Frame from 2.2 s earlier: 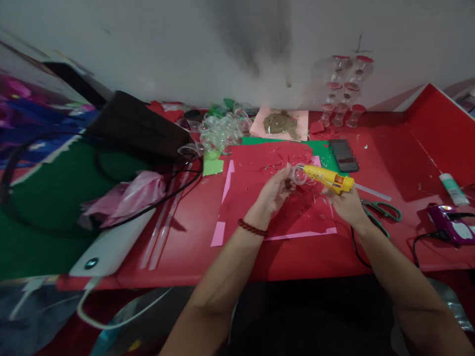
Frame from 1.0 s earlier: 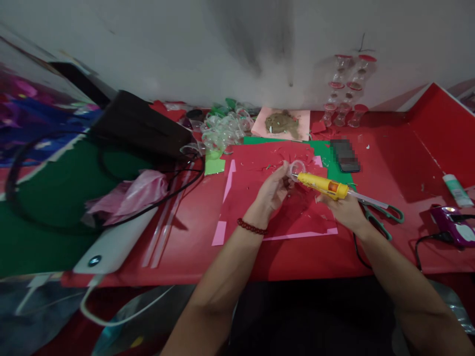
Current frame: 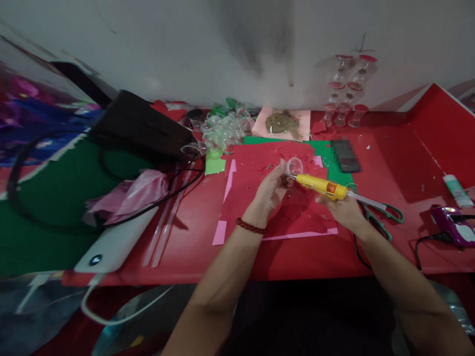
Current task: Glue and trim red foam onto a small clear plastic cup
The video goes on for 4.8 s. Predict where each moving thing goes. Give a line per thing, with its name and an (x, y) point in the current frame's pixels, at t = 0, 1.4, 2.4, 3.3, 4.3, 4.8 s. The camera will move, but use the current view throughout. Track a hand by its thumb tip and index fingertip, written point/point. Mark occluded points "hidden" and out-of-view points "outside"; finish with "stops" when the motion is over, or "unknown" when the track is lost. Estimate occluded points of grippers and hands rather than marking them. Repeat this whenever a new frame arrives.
yellow hot glue gun: (323, 187) (328, 180) (330, 181) (326, 185) (330, 180) (332, 179)
left hand: (286, 155)/(288, 168) (283, 161)/(283, 156) stops
right hand: (312, 195)/(315, 196) (317, 187)/(317, 191) (317, 189)/(316, 187) (314, 192)/(316, 196) (318, 187)/(318, 184) (319, 184)/(324, 187)

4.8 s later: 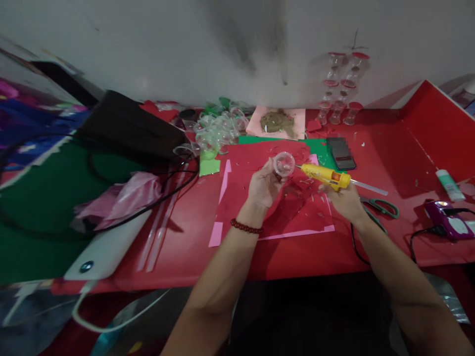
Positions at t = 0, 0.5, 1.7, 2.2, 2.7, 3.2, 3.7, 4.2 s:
small clear plastic cup: (283, 165) (269, 160) (268, 156) (268, 156) (274, 160) (290, 168) (278, 163) (262, 157)
yellow hot glue gun: (327, 177) (351, 163) (399, 191) stops
left hand: (275, 160)/(280, 158) (262, 153)/(271, 155) (256, 149)/(262, 156) (256, 152)/(264, 156) (263, 157)/(270, 158) (279, 163)/(291, 161) (265, 159)/(279, 155) (251, 155)/(265, 149)
right hand: (315, 182)/(319, 185) (334, 173)/(343, 178) (302, 191)/(306, 180) (304, 182)/(305, 172) (305, 183)/(305, 171) (303, 177)/(308, 172) (309, 167)/(314, 174) (298, 184)/(301, 174)

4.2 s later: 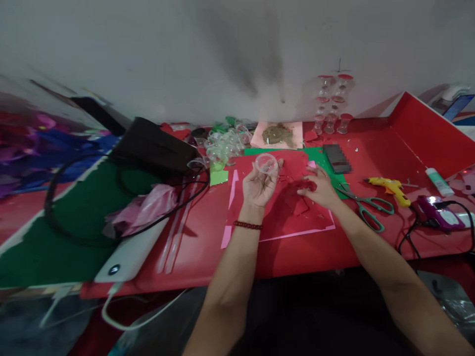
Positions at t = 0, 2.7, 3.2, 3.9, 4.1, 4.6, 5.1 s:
small clear plastic cup: (266, 165) (297, 176) (304, 173) (298, 179) (296, 175) (299, 177) (298, 180)
small red foam piece: (300, 206) (303, 178) (303, 176) (303, 173) (302, 170) (305, 173) (305, 176)
left hand: (256, 164)/(268, 158) (304, 181)/(295, 169) (275, 162)/(288, 167) (294, 177)/(291, 166) (290, 174)/(288, 164) (296, 181)/(289, 171) (299, 185)/(292, 174)
right hand: (299, 187)/(301, 179) (307, 176)/(303, 176) (310, 173)/(315, 173) (304, 177)/(305, 177) stops

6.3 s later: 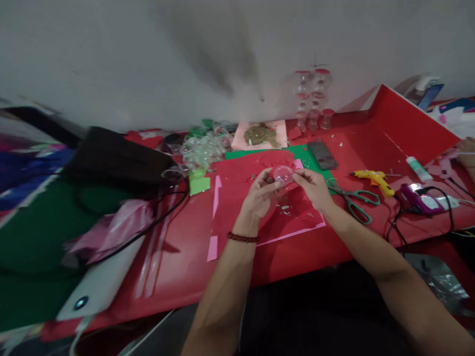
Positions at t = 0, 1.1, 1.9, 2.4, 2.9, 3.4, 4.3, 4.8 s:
left hand: (280, 183)/(272, 171) (280, 180)/(273, 177) (272, 178)/(265, 167) (277, 178)/(269, 167) (278, 179)/(273, 177) (282, 184)/(280, 169) (278, 179)/(275, 168) (277, 173)/(273, 166)

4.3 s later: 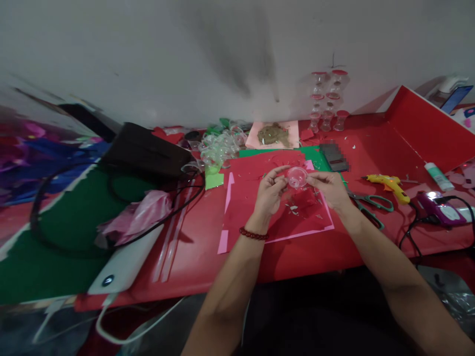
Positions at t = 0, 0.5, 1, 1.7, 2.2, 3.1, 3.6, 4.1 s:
small clear plastic cup: (297, 178) (300, 170) (289, 185) (291, 188) (294, 186) (298, 178) (296, 181) (294, 181)
left hand: (291, 179)/(287, 168) (290, 173)/(286, 166) (290, 178)/(281, 176) (307, 190)/(299, 171) (297, 175)/(296, 179) (296, 185)/(293, 171) (303, 189)/(296, 168) (292, 187)/(291, 172)
right hand: (303, 179)/(303, 178) (308, 171)/(307, 173) (311, 176)/(302, 173) (297, 180)/(307, 184) (299, 177)/(309, 184) (307, 171)/(302, 170) (304, 176)/(305, 176) (307, 174)/(309, 182)

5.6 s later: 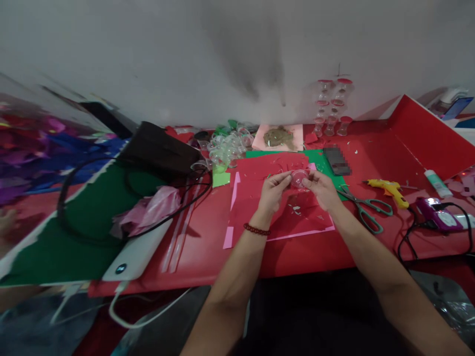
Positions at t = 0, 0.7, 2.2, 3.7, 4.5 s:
small clear plastic cup: (299, 179) (299, 181) (307, 173) (297, 180) (288, 180)
small red foam piece: (300, 179) (300, 180) (308, 172) (303, 179) (294, 179)
left hand: (295, 177)/(291, 173) (295, 177)/(292, 169) (305, 184)/(301, 179) (301, 190)/(294, 168) (283, 171)/(286, 165)
right hand: (300, 180)/(301, 177) (297, 183)/(303, 174) (312, 172)/(315, 174) (309, 177)/(309, 177) (307, 179)/(304, 186)

